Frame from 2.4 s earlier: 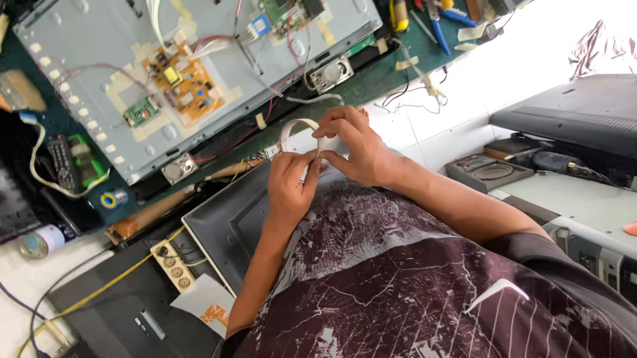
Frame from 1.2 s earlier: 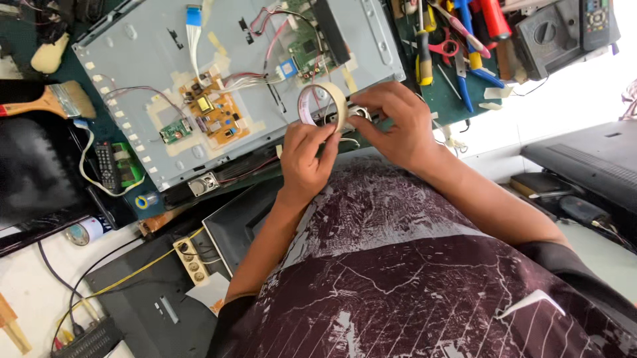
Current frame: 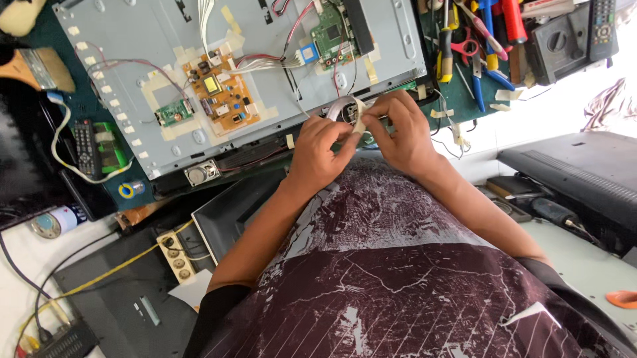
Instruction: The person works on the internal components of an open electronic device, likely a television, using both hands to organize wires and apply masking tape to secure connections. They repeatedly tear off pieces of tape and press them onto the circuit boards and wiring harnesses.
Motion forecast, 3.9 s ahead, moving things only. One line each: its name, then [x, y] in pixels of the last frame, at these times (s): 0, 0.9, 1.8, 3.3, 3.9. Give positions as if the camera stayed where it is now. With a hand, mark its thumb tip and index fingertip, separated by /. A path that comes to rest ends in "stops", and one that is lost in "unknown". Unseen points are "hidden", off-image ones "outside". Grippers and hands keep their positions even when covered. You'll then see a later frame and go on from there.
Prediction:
masking tape roll: [345, 115] [374, 115] [354, 146] [346, 147] [348, 147]
small metal cutter blade: hidden hidden hidden [357, 130] [343, 132]
left hand: [360, 133]/[354, 130] [381, 125]/[374, 119] [359, 129]/[350, 124] [336, 114]/[339, 116] [344, 108]/[342, 113]
right hand: [364, 114]/[368, 114] [398, 106]/[399, 102] [468, 74]/[479, 61] [370, 128]/[365, 130] [356, 126]/[354, 135]

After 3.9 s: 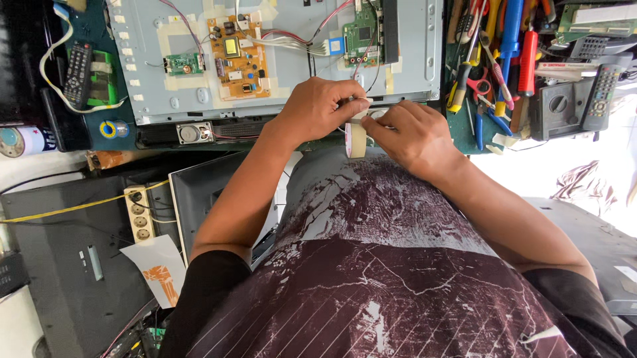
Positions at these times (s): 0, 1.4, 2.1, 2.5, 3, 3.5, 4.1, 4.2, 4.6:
masking tape roll: [355, 139] [329, 115] [298, 83] stops
small metal cutter blade: [359, 119] [426, 80] hidden hidden hidden hidden hidden hidden hidden
short strip of masking tape: hidden [321, 71] [360, 42] [401, 48] [405, 46] [404, 49] [400, 53] stops
left hand: [364, 98]/[361, 104] [320, 103]/[315, 66] [362, 102]/[346, 43] [385, 106]/[395, 50] [377, 49]/[391, 30] [367, 48]/[380, 45] [371, 48]/[384, 45] stops
right hand: [374, 116]/[368, 125] [432, 88]/[434, 89] [428, 65]/[410, 69] [408, 50]/[407, 56] [412, 50]/[422, 55] [403, 54]/[417, 55] [397, 58]/[413, 57] stops

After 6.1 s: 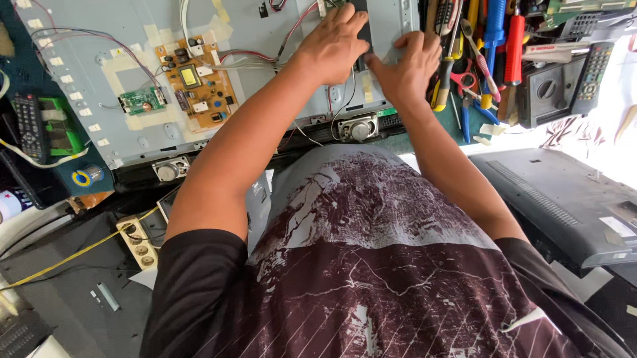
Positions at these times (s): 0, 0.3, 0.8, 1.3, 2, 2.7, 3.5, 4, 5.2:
masking tape roll: [267, 113] [267, 113] [267, 113] [267, 113] [267, 113] [307, 164] [312, 164] [322, 165] [299, 160]
left hand: [345, 59]/[355, 55] [340, 57]/[353, 54] [317, 62]/[337, 26] [260, 96]/[250, 83] [272, 134]/[272, 123] [303, 184]/[308, 179] [328, 186]/[317, 189] [328, 177]/[313, 161] [303, 168]/[289, 132]
right hand: [367, 61]/[404, 46] [373, 56]/[412, 43] [416, 71]/[428, 75] [403, 114]/[411, 116] [414, 132]/[422, 134] [331, 192]/[333, 161] [326, 178]/[325, 173] [338, 166]/[345, 164] [416, 69]/[415, 63]

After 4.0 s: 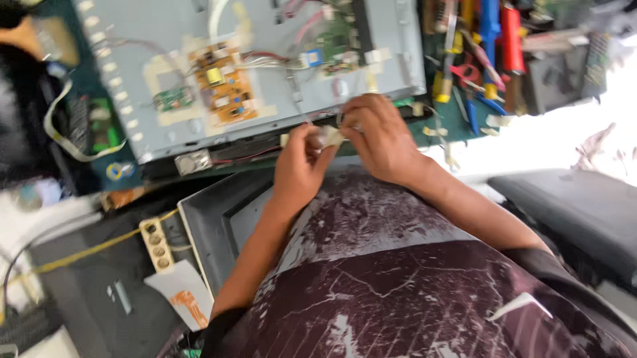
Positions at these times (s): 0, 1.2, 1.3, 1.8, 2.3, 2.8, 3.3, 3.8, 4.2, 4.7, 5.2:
masking tape roll: [326, 136] [306, 135] [308, 132] [310, 132] [314, 133] [279, 103] [281, 96] stops
small metal cutter blade: hidden hidden [395, 50] [316, 116] [308, 104] [408, 77] hidden hidden hidden hidden hidden
short strip of masking tape: hidden hidden hidden hidden [316, 90] [278, 67] [348, 50] outside outside outside outside
left hand: [332, 146]/[317, 131] [308, 140]/[295, 106] [310, 135]/[298, 103] [315, 127]/[303, 93] [321, 120]/[309, 80] [287, 102]/[281, 73] [355, 86]/[351, 28] outside outside outside outside
right hand: [340, 127]/[346, 126] [416, 59]/[414, 54] [406, 64]/[403, 61] [330, 111]/[323, 117] [321, 98]/[318, 104] [396, 76]/[393, 74] [349, 59]/[354, 61] outside outside outside outside

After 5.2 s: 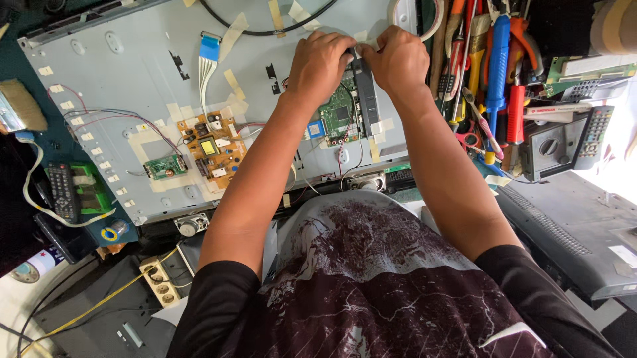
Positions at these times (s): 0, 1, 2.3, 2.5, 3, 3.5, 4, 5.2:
masking tape roll: [290, 176] [290, 176] [290, 176] [290, 176] [290, 176] [290, 176] [290, 176] [341, 237]
left hand: [348, 57]/[354, 45] [360, 75]/[357, 57] [361, 75]/[355, 64] [362, 74]/[357, 57] [369, 87]/[360, 51] [378, 91]/[363, 43] [267, 158]/[275, 154] [353, 276]/[340, 253]
right hand: [361, 49]/[382, 48] [368, 45]/[381, 50] [375, 42]/[391, 50] [374, 44]/[391, 48] [397, 135]/[384, 108] [385, 154]/[376, 122] [422, 183]/[422, 178] [362, 243]/[362, 243]

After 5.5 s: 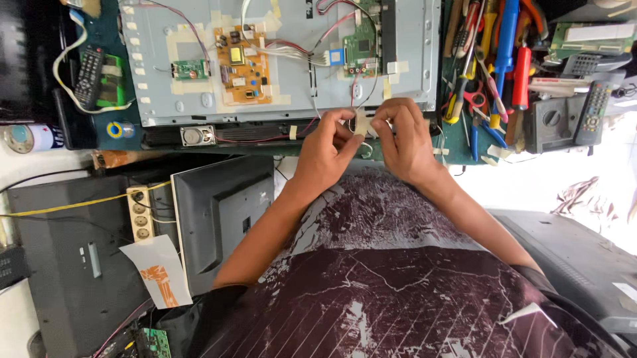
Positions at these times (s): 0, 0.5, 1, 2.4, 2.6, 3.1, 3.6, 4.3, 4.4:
masking tape roll: [354, 124] [353, 124] [305, 130] [321, 136] [322, 135] [313, 111] [299, 95] hidden hidden
small metal cutter blade: hidden hidden hidden [334, 117] [322, 116] [349, 100] [427, 79] hidden hidden
short strip of masking tape: hidden hidden hidden hidden hidden [321, 73] [303, 64] [357, 34] [354, 28]
left hand: [358, 139]/[351, 118] [354, 131]/[359, 125] [307, 112]/[306, 100] [328, 138]/[320, 102] [330, 138]/[323, 101] [325, 118]/[315, 75] [314, 91]/[305, 71] [353, 57]/[352, 19] [353, 53]/[351, 16]
right hand: [374, 120]/[378, 122] [367, 109]/[372, 108] [433, 79]/[435, 76] [346, 118]/[340, 116] [343, 117]/[335, 119] [361, 99]/[354, 99] [424, 88]/[426, 86] [359, 38]/[363, 30] [357, 23]/[361, 20]

